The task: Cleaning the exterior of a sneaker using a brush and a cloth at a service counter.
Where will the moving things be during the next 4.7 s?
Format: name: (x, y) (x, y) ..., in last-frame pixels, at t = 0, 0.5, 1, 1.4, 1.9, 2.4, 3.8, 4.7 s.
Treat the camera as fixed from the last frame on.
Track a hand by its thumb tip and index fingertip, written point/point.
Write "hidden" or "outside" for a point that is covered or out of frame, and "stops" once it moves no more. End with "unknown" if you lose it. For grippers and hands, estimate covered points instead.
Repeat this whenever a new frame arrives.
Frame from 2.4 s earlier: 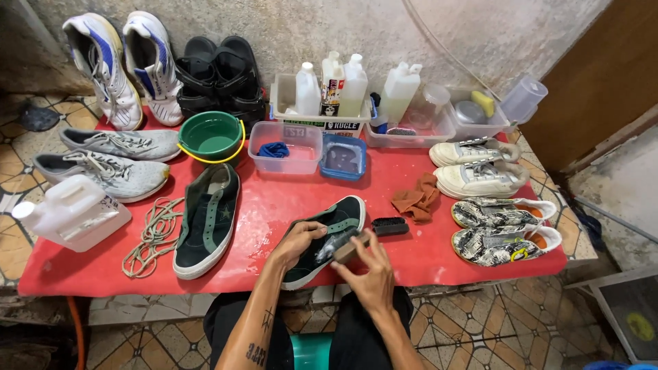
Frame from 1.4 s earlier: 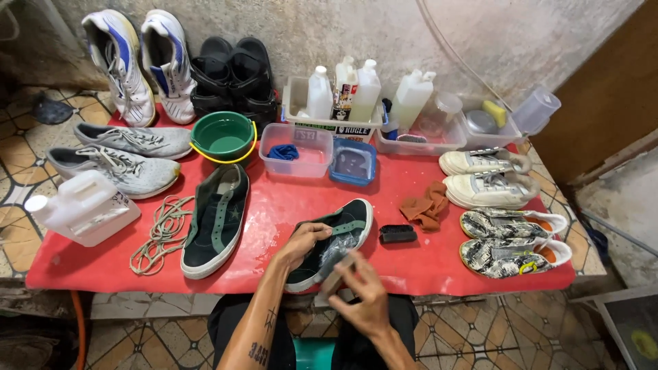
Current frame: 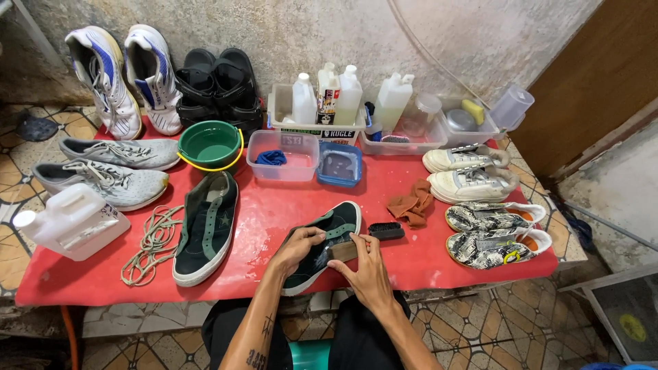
wooden shoe brush: (343, 251) (341, 255) (350, 250) (339, 256) (358, 245) (349, 249) stops
right hand: (331, 262)/(351, 234) (325, 274)/(339, 246) (334, 265)/(350, 246) (325, 274)/(337, 253) (339, 255)/(358, 240) (331, 264)/(347, 242) (329, 262)/(348, 244) (335, 263)/(356, 243)

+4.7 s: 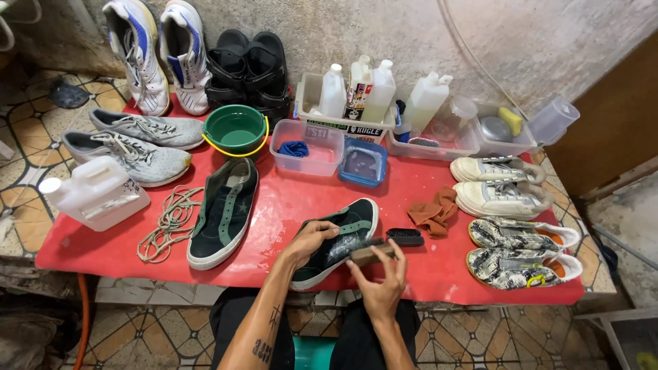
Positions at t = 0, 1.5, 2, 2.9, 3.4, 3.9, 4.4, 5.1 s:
wooden shoe brush: (370, 252) (352, 257) (368, 245) (366, 247) (364, 249) (355, 252) (372, 251) (377, 253)
right hand: (350, 265)/(374, 247) (333, 273)/(350, 251) (347, 258)/(369, 239) (344, 260)/(364, 245) (344, 265)/(362, 244) (340, 275)/(353, 249) (352, 263)/(371, 246) (357, 266)/(378, 250)

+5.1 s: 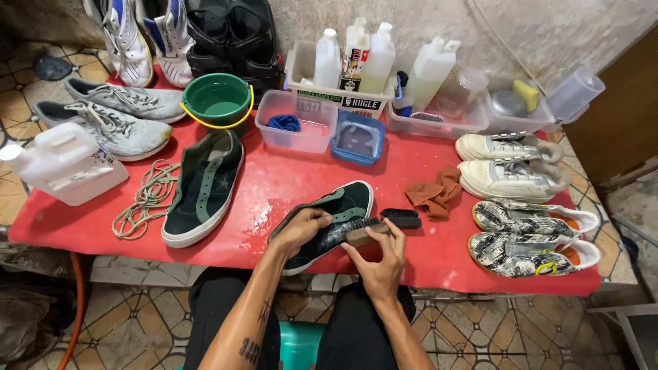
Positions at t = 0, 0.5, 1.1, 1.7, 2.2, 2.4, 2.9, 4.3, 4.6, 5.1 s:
wooden shoe brush: (366, 232) (359, 234) (349, 239) (339, 243) (338, 244) (360, 234) (353, 237) (345, 245) (350, 243) (358, 239)
right hand: (343, 246)/(367, 229) (340, 249)/(360, 232) (331, 258)/(352, 234) (319, 264)/(337, 238) (318, 264)/(334, 240) (339, 251)/(360, 229) (334, 255)/(355, 231) (325, 262)/(347, 238) (333, 259)/(354, 235) (338, 254)/(361, 233)

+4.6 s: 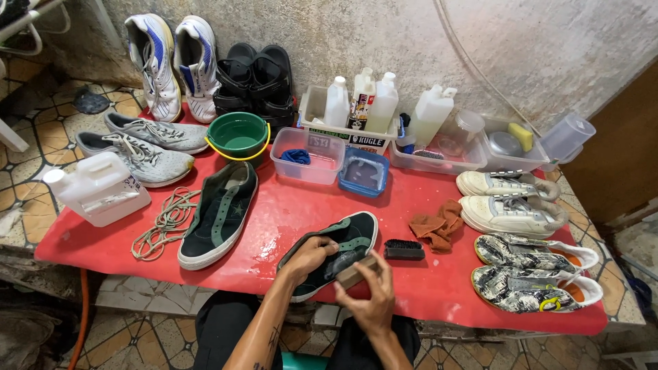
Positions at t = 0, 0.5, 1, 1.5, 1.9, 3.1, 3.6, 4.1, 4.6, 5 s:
wooden shoe brush: (355, 270) (362, 267) (376, 262) (372, 261) (348, 268) (356, 268) stops
right hand: (338, 286)/(359, 262) (342, 281)/(365, 260) (357, 274)/(377, 257) (351, 274)/(374, 256) (331, 289)/(349, 267) (338, 285)/(356, 269) stops

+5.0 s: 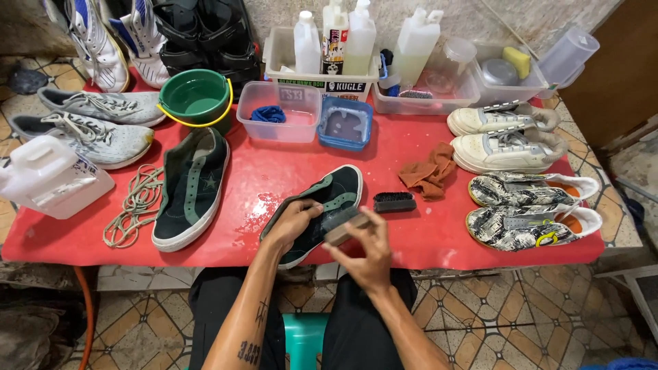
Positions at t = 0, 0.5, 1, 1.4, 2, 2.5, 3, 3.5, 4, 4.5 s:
right hand: (328, 245)/(345, 228) (329, 240)/(348, 223) (336, 237)/(356, 220) (331, 242)/(348, 224) (328, 248)/(342, 227) (327, 239)/(344, 220) (332, 238)/(351, 224) (324, 248)/(340, 231) stops

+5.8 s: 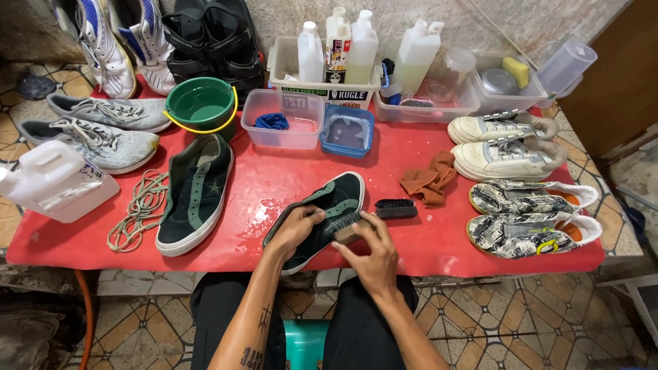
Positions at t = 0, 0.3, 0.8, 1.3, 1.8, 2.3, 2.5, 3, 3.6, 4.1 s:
wooden shoe brush: (349, 228) (347, 231) (350, 233) (350, 236) (358, 227) (439, 226) (436, 225) stops
orange cloth: (428, 179) (428, 179) (428, 179) (428, 179) (428, 179) (428, 179) (428, 179) (422, 177) (404, 208) (337, 229)
right hand: (335, 245)/(352, 229) (331, 246)/(347, 230) (334, 247)/(349, 233) (334, 250)/(347, 235) (342, 242)/(357, 230) (418, 225)/(441, 226) (413, 217)/(433, 219) (407, 184)/(427, 173) (422, 191)/(451, 185) (344, 254)/(347, 213)

